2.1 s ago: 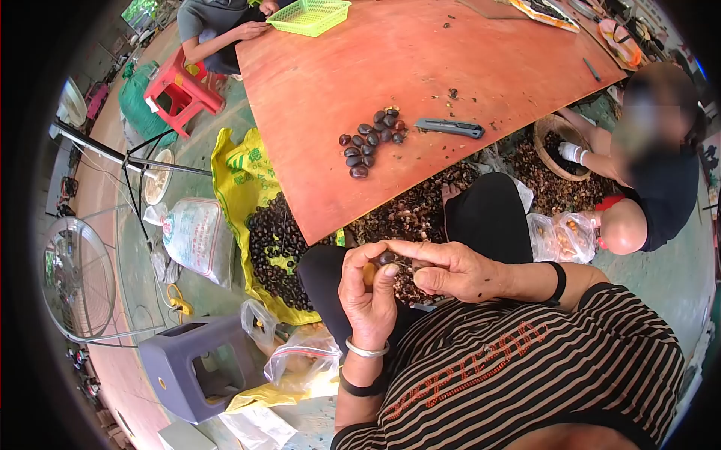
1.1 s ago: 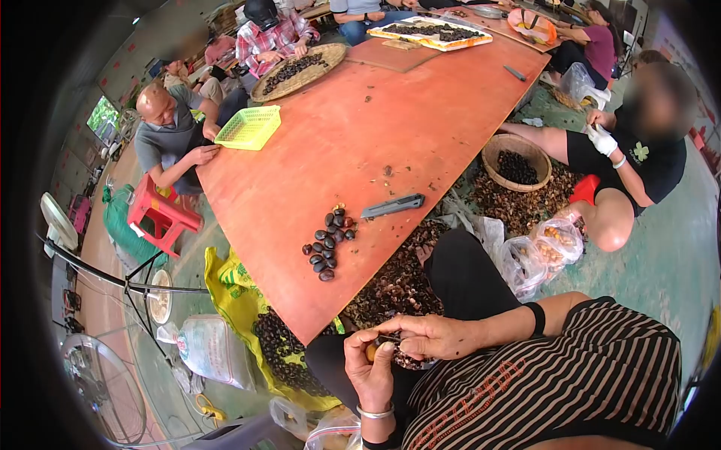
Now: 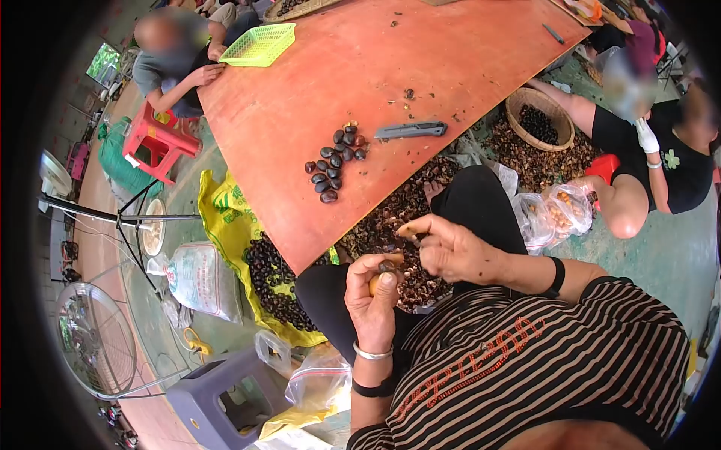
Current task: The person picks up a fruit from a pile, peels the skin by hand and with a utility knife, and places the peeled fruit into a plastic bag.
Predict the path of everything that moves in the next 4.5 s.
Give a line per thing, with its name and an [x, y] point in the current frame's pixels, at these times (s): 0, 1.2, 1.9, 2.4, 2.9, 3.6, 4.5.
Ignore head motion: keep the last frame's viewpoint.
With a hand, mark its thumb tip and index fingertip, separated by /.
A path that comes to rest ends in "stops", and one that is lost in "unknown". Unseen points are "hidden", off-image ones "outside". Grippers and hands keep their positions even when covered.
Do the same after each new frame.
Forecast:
small peeling knife: [412, 238] [412, 268] [415, 236] [407, 274] [407, 274] [413, 240] [416, 280]
partly peeled chestnut: [388, 269] [388, 269] [408, 277] [385, 279] [389, 273] [396, 281] [400, 282]
peeled yellow chestnut: [374, 285] hidden hidden hidden [375, 288] hidden [380, 298]
left hand: [391, 272]/[380, 256] [390, 279]/[380, 263] [409, 278]/[400, 272] [386, 282]/[373, 259] [393, 277]/[377, 267] [398, 284]/[386, 269] [403, 286]/[382, 275]
right hand: [423, 248]/[403, 228] [414, 291]/[390, 258] [423, 242]/[405, 228] [413, 294]/[386, 264] [412, 287]/[389, 269] [414, 248]/[401, 237] [421, 286]/[393, 273]

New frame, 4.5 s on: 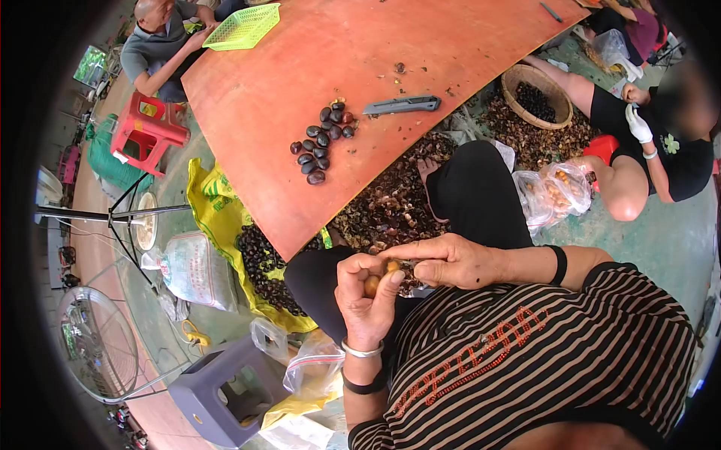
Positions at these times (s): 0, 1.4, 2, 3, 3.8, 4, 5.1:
small peeling knife: [410, 265] [416, 246] [412, 260] [412, 260] [409, 236] [425, 233] [404, 256]
partly peeled chestnut: [393, 268] [383, 255] [392, 259] [390, 260] [401, 265] [390, 256] [387, 260]
peeled yellow chestnut: [372, 286] hidden [376, 275] [378, 275] [388, 276] [385, 275] [373, 270]
left hand: [397, 272]/[373, 261] [381, 259]/[372, 245] [396, 260]/[380, 256] [396, 264]/[374, 249] [406, 264]/[389, 258] [392, 258]/[386, 240] [390, 257]/[382, 251]
right hand: [416, 273]/[385, 258] [424, 266]/[401, 236] [418, 272]/[390, 244] [419, 278]/[389, 251] [415, 245]/[400, 237] [428, 241]/[412, 230] [409, 266]/[386, 249]

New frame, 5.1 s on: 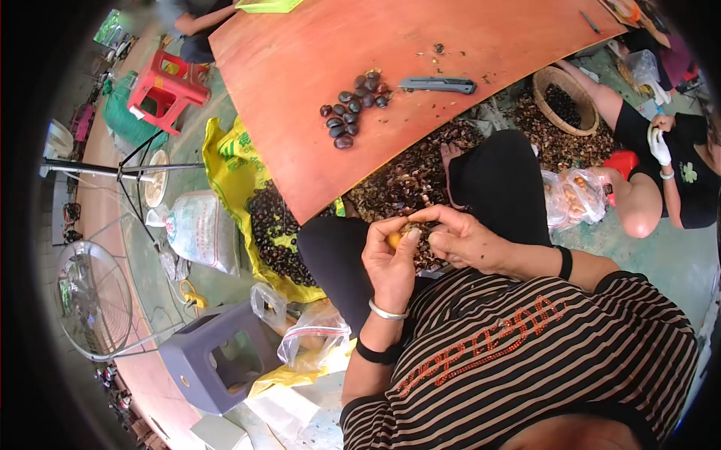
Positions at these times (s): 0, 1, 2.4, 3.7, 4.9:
small peeling knife: [428, 228] [439, 228] [443, 214] [415, 228] [407, 291]
partly peeled chestnut: [410, 231] [419, 226] [381, 211] [267, 301] hidden
peeled yellow chestnut: [394, 240] [401, 236] [383, 228] [272, 313] hidden
dark brown chestnut: [344, 142] [344, 142] [344, 142] [253, 297] [372, 303]
left hand: [414, 229]/[406, 221] [430, 233]/[412, 212] [364, 206]/[372, 203] [245, 300]/[250, 289] [395, 305]/[366, 291]
right hand: [433, 239]/[411, 219] [445, 242]/[418, 209] [449, 226]/[429, 204] [413, 216]/[404, 211] [413, 308]/[372, 274]

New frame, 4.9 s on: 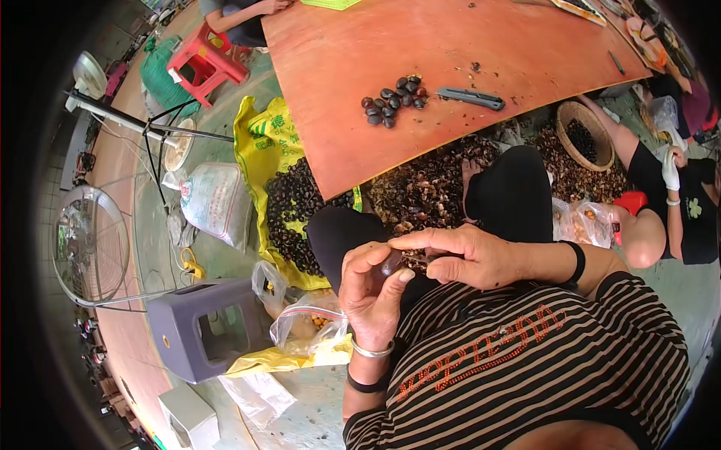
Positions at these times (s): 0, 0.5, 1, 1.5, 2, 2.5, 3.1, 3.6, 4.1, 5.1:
small peeling knife: [426, 255] [441, 259] [431, 250] [434, 213] [433, 169] [371, 248] [383, 244] [398, 237] [405, 222] [426, 216]
dark brown chestnut: [390, 263] [414, 256] [409, 255] [363, 243] [343, 247] [339, 251] [351, 248] [372, 239] [379, 244] [406, 224]
left hand: [411, 271]/[388, 250] [421, 266]/[409, 237] [416, 257]/[407, 242] [367, 245]/[361, 228] [354, 248]/[348, 230] [358, 256]/[338, 240] [365, 251]/[352, 239] [384, 241]/[373, 228] [391, 245]/[385, 235] [416, 233]/[401, 216]
right hand: [428, 273]/[395, 236] [445, 276]/[415, 241] [437, 260]/[412, 245] [440, 220]/[426, 202] [435, 151]/[422, 159] [375, 264]/[351, 226] [389, 258]/[363, 237] [403, 247]/[385, 230] [408, 227]/[396, 211] [428, 226]/[410, 208]

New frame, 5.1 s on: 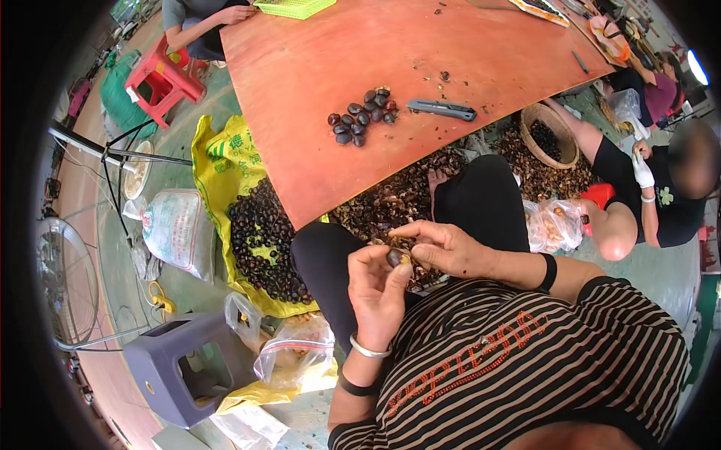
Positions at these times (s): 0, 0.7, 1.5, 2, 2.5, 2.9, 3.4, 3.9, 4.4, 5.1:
small peeling knife: [412, 242] [428, 250] [418, 261] [427, 261] [428, 247] [423, 255] [425, 254] [422, 258] [439, 251] [440, 246]
dark brown chestnut: [398, 258] [396, 257] [401, 258] [409, 259] [406, 262] [409, 260] [399, 259] [395, 259] [402, 259] [414, 257]
left hand: [406, 263]/[388, 247] [403, 266]/[385, 245] [413, 265]/[391, 246] [417, 271]/[400, 247] [416, 270]/[398, 252] [415, 270]/[395, 249] [408, 266]/[390, 245] [404, 265]/[388, 250] [415, 267]/[397, 249] [424, 264]/[410, 248]
right hand: [416, 253]/[394, 234] [429, 265]/[403, 231] [425, 268]/[399, 246] [430, 276]/[403, 237] [433, 259]/[409, 238] [429, 266]/[400, 243] [428, 275]/[403, 245] [426, 275]/[401, 243] [439, 271]/[409, 237] [444, 259]/[415, 237]

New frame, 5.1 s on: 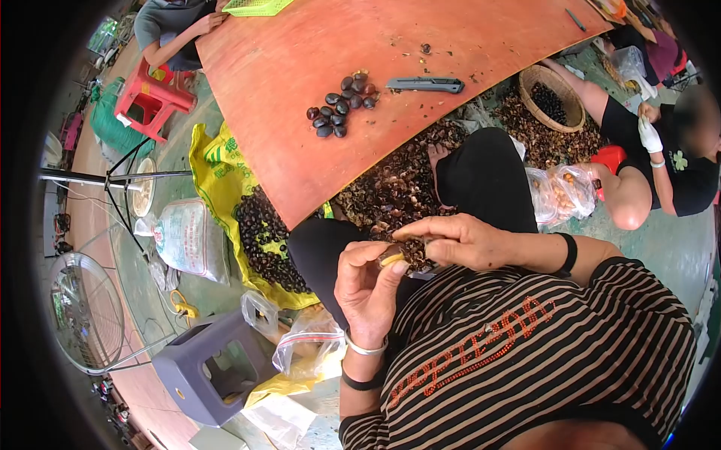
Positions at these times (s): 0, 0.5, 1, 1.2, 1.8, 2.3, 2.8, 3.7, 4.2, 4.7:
small peeling knife: [424, 240] [418, 258] [425, 254] [417, 258] [416, 254] [421, 245] [408, 236] [411, 251] [404, 238] [415, 253]
dark brown chestnut: [392, 256] [398, 261] [392, 252] [398, 255] [399, 255] [395, 257] [405, 269] [395, 257] [395, 258] [390, 247]
right hand: [428, 254]/[397, 232] [424, 267]/[392, 238] [425, 270]/[396, 238] [418, 279]/[389, 236] [418, 264]/[390, 237] [427, 265]/[398, 237] [418, 244]/[392, 226] [415, 261]/[393, 248] [413, 241]/[395, 230] [419, 263]/[392, 229]

